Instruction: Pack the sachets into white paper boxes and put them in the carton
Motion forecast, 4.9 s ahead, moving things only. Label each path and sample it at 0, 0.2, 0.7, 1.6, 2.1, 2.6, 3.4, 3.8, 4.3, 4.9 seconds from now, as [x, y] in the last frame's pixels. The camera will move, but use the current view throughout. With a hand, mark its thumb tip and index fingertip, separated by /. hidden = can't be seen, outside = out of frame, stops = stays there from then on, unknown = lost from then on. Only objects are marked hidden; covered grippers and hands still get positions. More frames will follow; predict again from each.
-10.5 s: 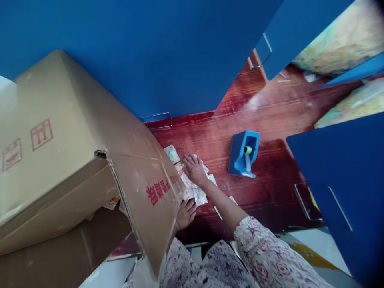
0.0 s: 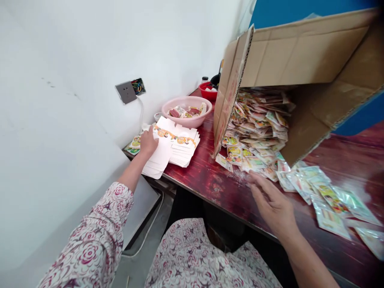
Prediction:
white paper box with orange print: [167, 148] [162, 143] [212, 186] [266, 178] [264, 192] [272, 192] [277, 199] [276, 197] [276, 198] [277, 204]
left hand: [157, 139]/[151, 126] [149, 138]/[146, 127] [194, 176]/[192, 161] [250, 177]/[248, 169] [248, 176]/[258, 178] [263, 200]/[235, 156] [261, 195]/[243, 162] [272, 219]/[279, 207] [273, 221]/[276, 212] [272, 212]/[249, 165]
right hand: [252, 186]/[247, 173] [242, 182]/[234, 172] [238, 167]/[235, 162] unknown

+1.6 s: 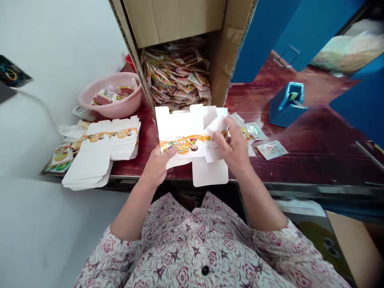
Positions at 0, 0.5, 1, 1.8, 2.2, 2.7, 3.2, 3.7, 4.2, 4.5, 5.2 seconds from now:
white paper box with orange print: [192, 140] [194, 153] [201, 150] [209, 153] [208, 151] [209, 152] [209, 157] [209, 157] [191, 141] [191, 146] [145, 149]
left hand: [179, 145]/[180, 138] [175, 145]/[190, 142] [195, 160]/[169, 130] [198, 155]/[179, 132] [206, 171]/[209, 159] [207, 172]/[209, 163] [205, 166]/[184, 133] [205, 169]/[183, 133] [155, 152]/[172, 133] [155, 158]/[164, 142] [133, 146]/[127, 141]

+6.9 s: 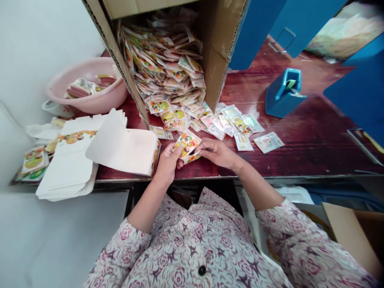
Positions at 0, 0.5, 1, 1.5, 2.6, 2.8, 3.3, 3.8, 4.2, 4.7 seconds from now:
small stack of colourful sachets: [188, 146] [182, 142] [192, 155] [194, 155] [194, 158] [194, 159] stops
yellow printed sachet: [192, 157] [201, 160] [195, 156] hidden hidden hidden hidden hidden hidden hidden
pale printed sachet: hidden hidden hidden hidden [177, 127] [177, 127] [177, 129] [181, 139] hidden hidden
left hand: [185, 144]/[181, 147] [178, 142]/[176, 141] [188, 158]/[192, 153] [186, 161]/[187, 157] [186, 162]/[189, 152] [187, 163]/[188, 158] [188, 163]/[191, 162] [188, 162]/[188, 159] [189, 164]/[190, 153] [190, 164]/[189, 159]
right hand: [196, 152]/[195, 155] [207, 156]/[201, 157] [188, 142]/[190, 150] [180, 116]/[178, 118] [175, 120]/[171, 114] [177, 112]/[176, 111] [181, 127]/[175, 128] [182, 139]/[180, 141] [180, 120]/[170, 118] [185, 142]/[185, 148]

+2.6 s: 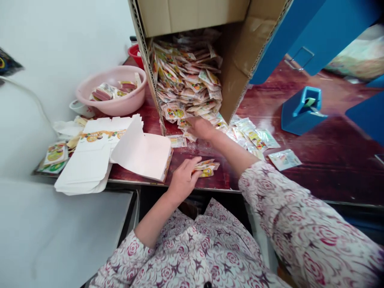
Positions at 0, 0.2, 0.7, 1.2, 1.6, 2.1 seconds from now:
pale printed sachet: [190, 134] [190, 134] [191, 138] [194, 148] hidden hidden
left hand: [198, 171]/[201, 161] [199, 172]/[199, 167] [199, 172]/[202, 172] [199, 171]/[199, 167] [200, 173]/[202, 162] [201, 173]/[201, 168]
right hand: [189, 128]/[185, 122] [191, 120]/[190, 119] [195, 135]/[188, 136] [195, 147]/[193, 149] [194, 128]/[184, 125] [198, 151]/[197, 156]

